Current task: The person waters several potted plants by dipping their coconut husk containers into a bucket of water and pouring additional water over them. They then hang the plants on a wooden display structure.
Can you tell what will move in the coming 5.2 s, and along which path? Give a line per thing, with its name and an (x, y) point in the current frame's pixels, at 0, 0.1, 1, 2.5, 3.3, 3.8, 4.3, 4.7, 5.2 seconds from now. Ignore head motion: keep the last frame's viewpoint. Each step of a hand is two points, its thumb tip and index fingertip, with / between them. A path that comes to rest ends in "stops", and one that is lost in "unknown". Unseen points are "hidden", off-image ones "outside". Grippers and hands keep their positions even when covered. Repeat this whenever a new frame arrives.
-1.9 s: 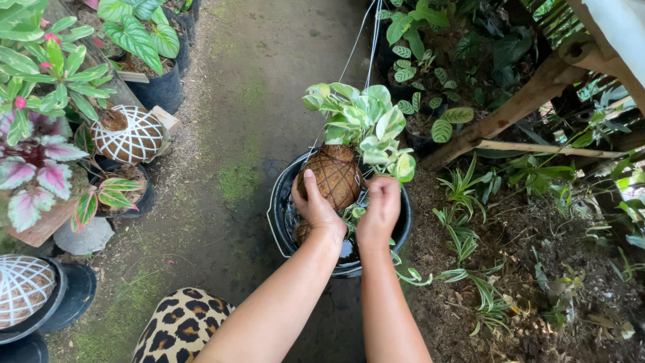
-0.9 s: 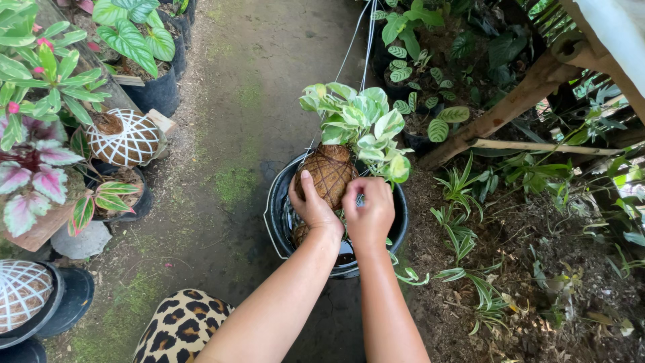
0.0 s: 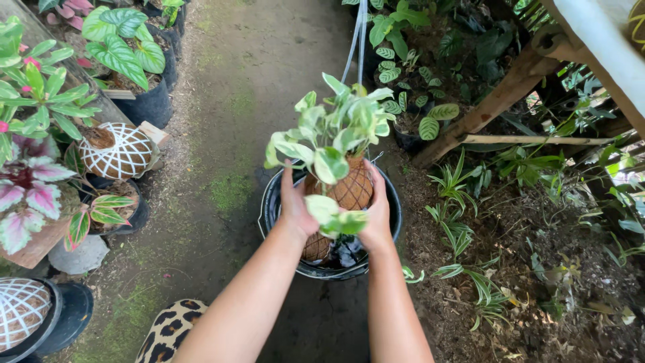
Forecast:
variegated pothos in a netted coconut husk ball with wire hanger: (343, 182) (343, 178) (332, 189) (343, 179) (329, 177) (331, 192) (352, 169) (350, 184) (348, 176)
left hand: (291, 164)/(328, 167) (297, 162)/(327, 160) (287, 178)/(315, 173) (303, 160)/(325, 165) (282, 167)/(308, 161) (278, 176)/(308, 169) (315, 147)/(335, 151) (311, 162)/(327, 163) (301, 156)/(316, 155)
right hand: (330, 207)/(364, 161) (326, 204)/(369, 161) (380, 179)/(353, 167) (399, 161)/(355, 155) (396, 169)/(357, 155) (391, 169)/(347, 164) (409, 166)/(376, 150) (385, 171)/(363, 158) (395, 154)/(365, 142)

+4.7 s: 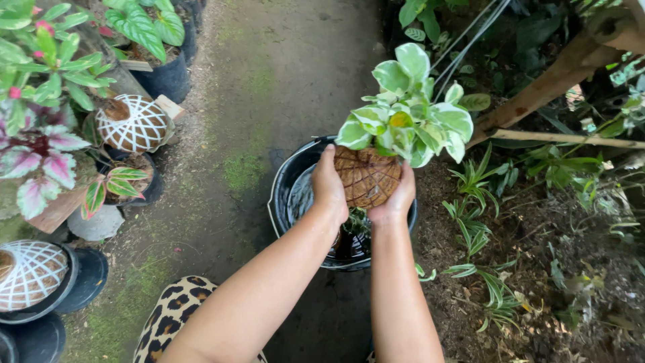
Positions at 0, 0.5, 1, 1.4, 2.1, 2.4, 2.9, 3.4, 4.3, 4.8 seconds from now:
variegated pothos in a netted coconut husk ball with wire hanger: (367, 172) (366, 164) (352, 161) (342, 167) outside outside outside outside hidden hidden
left hand: (328, 147)/(344, 149) (318, 140)/(334, 140) (307, 136)/(326, 137) (294, 146)/(322, 143) outside outside outside outside unknown
right hand: (405, 161)/(383, 146) (419, 144)/(387, 129) (400, 142)/(370, 133) (406, 139)/(368, 131) outside outside outside unknown

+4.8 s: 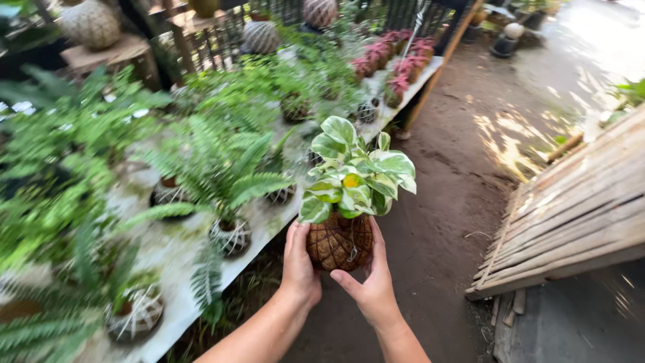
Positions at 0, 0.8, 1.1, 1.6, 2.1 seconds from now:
variegated pothos in a netted coconut husk ball with wire hanger: (338, 235) (442, 102) (454, 41) outside outside
left hand: (303, 225)/(311, 214) (431, 100)/(417, 92) (451, 51)/(423, 38) outside outside
right hand: (332, 272)/(369, 218) (446, 116)/(461, 92) (461, 56)/(470, 33) outside outside

